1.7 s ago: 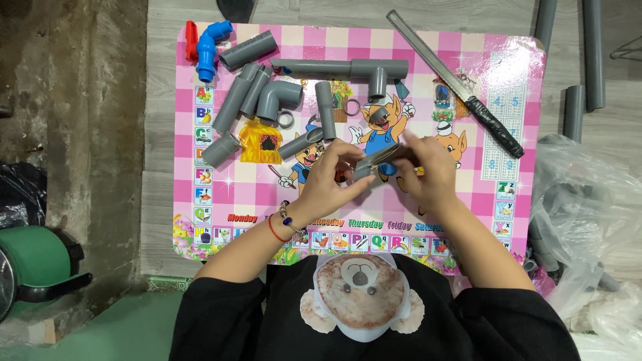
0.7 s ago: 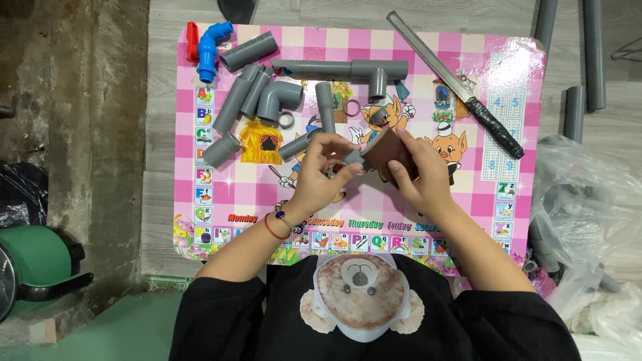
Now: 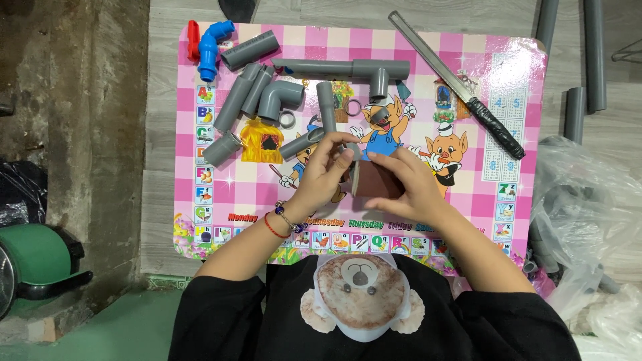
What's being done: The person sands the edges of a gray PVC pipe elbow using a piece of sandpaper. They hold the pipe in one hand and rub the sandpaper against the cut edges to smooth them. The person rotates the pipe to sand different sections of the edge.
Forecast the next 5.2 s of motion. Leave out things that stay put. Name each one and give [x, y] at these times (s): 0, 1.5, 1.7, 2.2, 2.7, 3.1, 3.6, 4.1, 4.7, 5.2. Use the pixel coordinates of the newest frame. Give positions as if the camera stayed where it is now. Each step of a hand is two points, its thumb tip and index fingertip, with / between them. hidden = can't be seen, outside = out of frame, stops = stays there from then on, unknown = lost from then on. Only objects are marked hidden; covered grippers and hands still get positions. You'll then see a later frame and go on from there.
short gray PVC pipe piece with angled cut: [347, 162] [339, 173] stops
folded brown sandpaper: [376, 180] [367, 183] [358, 198] [365, 184] [357, 199] [356, 200] [364, 186] [358, 193] [367, 183] [356, 198]
left hand: [348, 151]/[356, 142] [337, 145]/[353, 152] [340, 148]/[356, 154] [344, 154]/[355, 150] [346, 156]/[357, 151] [343, 156]/[353, 152] [341, 156]/[354, 153] [341, 160]/[352, 154] stops
right hand: [365, 203]/[369, 153] [365, 200]/[359, 165] [354, 213]/[348, 184] [362, 199]/[357, 167] [350, 215]/[349, 182] [348, 214]/[349, 184] [356, 201]/[357, 168] [353, 208]/[354, 178] [363, 197]/[360, 166] [351, 212]/[348, 181]

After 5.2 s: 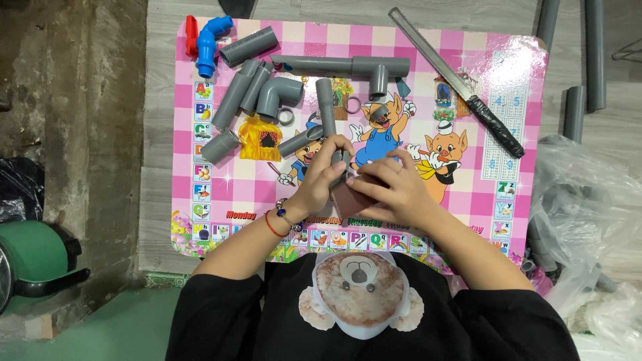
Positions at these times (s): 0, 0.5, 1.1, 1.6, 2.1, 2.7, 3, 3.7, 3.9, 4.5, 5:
short gray PVC pipe piece with angled cut: [338, 171] [335, 173] [329, 157] [327, 135] [326, 137] [327, 138] [327, 135] stops
folded brown sandpaper: [355, 198] [361, 184] [355, 167] [354, 144] [349, 157] [352, 150] [346, 162] [347, 147] [340, 160] [349, 143] [339, 156]
left hand: [342, 163]/[353, 152] [339, 161]/[349, 149] [332, 134]/[338, 134] [326, 113]/[339, 106] [322, 113]/[340, 119] [325, 122]/[342, 121] [325, 125]/[342, 123] [316, 122]/[338, 117] [309, 114]/[333, 113] [309, 116]/[333, 114] [314, 119]/[336, 116]
right hand: [350, 212]/[347, 180] [357, 197]/[353, 165] [351, 181]/[349, 148] [347, 159]/[348, 127] [348, 176]/[343, 142] [347, 167]/[347, 135] [346, 177]/[341, 143] [347, 153]/[339, 140] [344, 163]/[334, 157] [348, 147]/[340, 136] [341, 164]/[331, 153]

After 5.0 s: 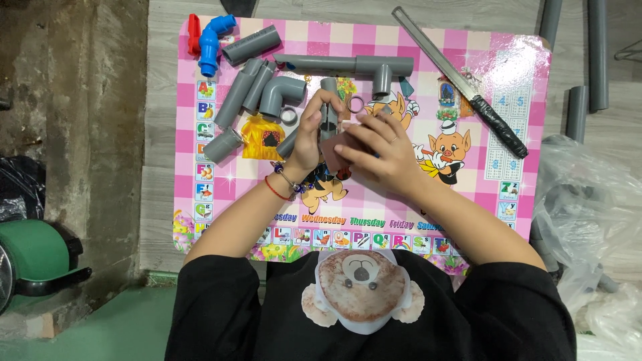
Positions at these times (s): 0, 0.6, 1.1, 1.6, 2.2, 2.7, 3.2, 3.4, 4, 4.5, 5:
right hand: [344, 158]/[335, 147] [351, 149]/[338, 139] [343, 160]/[333, 149] [347, 154]/[338, 137] [348, 148]/[338, 136] [342, 161]/[332, 151] [351, 149]/[340, 135] [342, 162]/[332, 152] [353, 150]/[342, 138] [346, 160]/[335, 150] [355, 142]/[343, 132]

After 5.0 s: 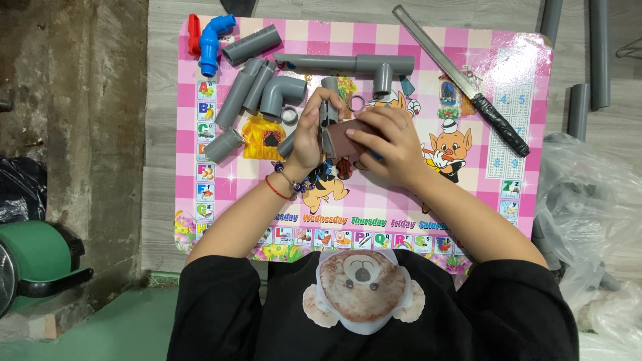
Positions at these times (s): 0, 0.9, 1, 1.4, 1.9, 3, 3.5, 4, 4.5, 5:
folded brown sandpaper: [351, 138] [340, 154] [344, 147] [349, 140] [345, 147] [347, 151] [349, 147] [347, 153] [350, 147] [346, 153]
left hand: [316, 108]/[339, 107] [317, 107]/[340, 107] [316, 109]/[339, 108] [317, 108]/[339, 108] [317, 108]/[339, 106] [333, 111]/[342, 106] stops
right hand: [356, 140]/[344, 131] [350, 157]/[335, 149] [353, 151]/[338, 141] [360, 141]/[343, 132] [354, 146]/[342, 139] [359, 149]/[339, 142] [354, 148]/[343, 139] [354, 153]/[340, 144] [356, 147]/[344, 139] [352, 151]/[340, 144]

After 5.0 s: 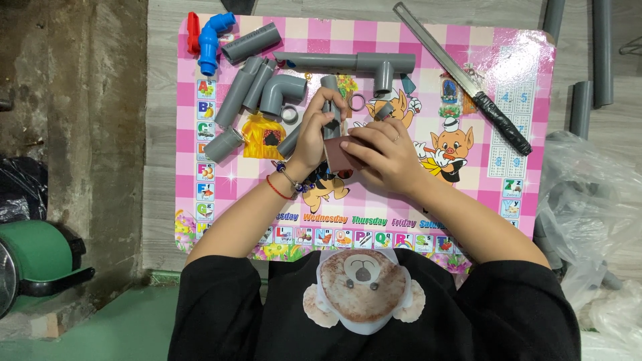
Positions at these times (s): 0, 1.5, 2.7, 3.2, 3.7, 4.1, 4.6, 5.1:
left hand: [332, 111]/[339, 106] [333, 112]/[340, 107] [335, 112]/[343, 108] [335, 112]/[344, 109] [335, 112]/[348, 110] stops

